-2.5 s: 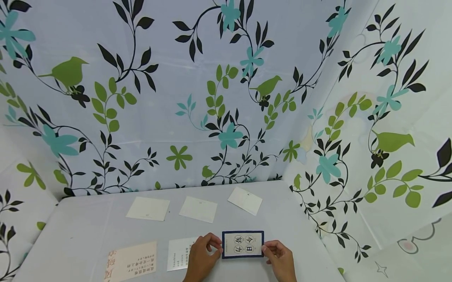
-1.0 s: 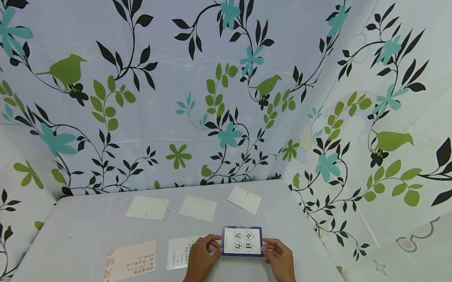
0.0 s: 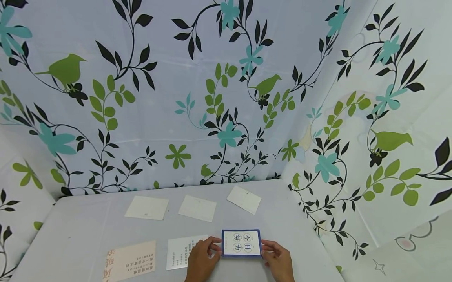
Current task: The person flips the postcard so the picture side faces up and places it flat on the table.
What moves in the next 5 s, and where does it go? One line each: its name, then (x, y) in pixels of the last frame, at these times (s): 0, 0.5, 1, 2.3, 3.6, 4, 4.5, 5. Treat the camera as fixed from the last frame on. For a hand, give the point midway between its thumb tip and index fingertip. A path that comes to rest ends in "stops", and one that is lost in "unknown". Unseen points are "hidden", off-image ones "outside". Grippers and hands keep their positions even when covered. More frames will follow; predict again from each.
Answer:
right hand: (259, 246) (258, 248) (256, 249) (255, 246) (254, 237) stops

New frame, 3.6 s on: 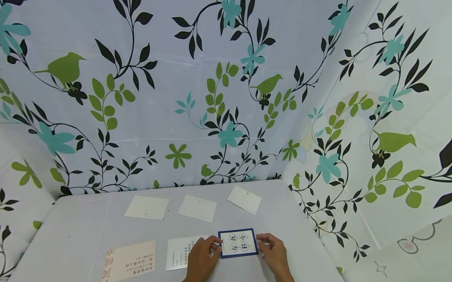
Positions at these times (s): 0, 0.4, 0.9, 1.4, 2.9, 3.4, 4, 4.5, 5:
left hand: (217, 245) (217, 245) (216, 245) (217, 244) (219, 233) (218, 228) (220, 224) (218, 220) (219, 215)
right hand: (254, 238) (253, 238) (254, 239) (254, 239) (250, 233) (249, 231) (252, 231) (251, 226) (252, 222)

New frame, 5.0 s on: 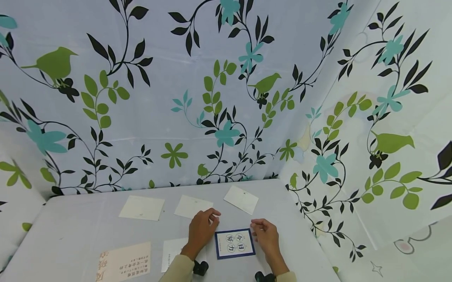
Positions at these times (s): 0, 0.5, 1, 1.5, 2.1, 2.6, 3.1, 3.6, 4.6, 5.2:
left hand: (215, 216) (215, 211) (216, 209) (217, 206) (217, 203) (218, 200) (220, 198) (222, 199) (219, 200) (220, 204)
right hand: (249, 222) (251, 217) (252, 215) (252, 213) (252, 208) stops

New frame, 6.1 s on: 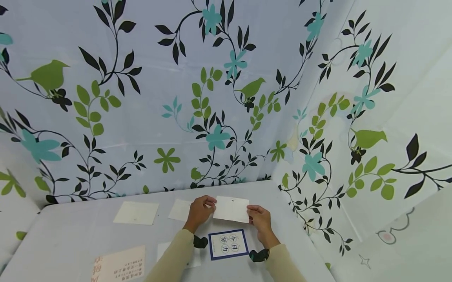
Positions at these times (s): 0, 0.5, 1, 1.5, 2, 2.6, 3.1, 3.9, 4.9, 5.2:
cream postcard with brown text and white back: (231, 209) (231, 210) (229, 210) (228, 211) (230, 208) (228, 206) (228, 202) stops

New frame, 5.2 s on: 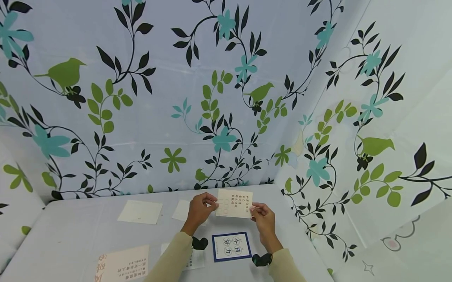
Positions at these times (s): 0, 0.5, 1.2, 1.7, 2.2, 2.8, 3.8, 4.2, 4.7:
cream postcard with brown text and white back: (234, 204) (236, 204) (235, 202) (236, 202) (236, 204) (235, 207) (235, 212) stops
left hand: (214, 202) (215, 203) (215, 203) (216, 205) (216, 207) (216, 213) (216, 216) (214, 217) (207, 213)
right hand: (248, 206) (249, 205) (249, 205) (248, 207) (248, 209) (248, 213) (246, 218) (246, 218) (239, 213)

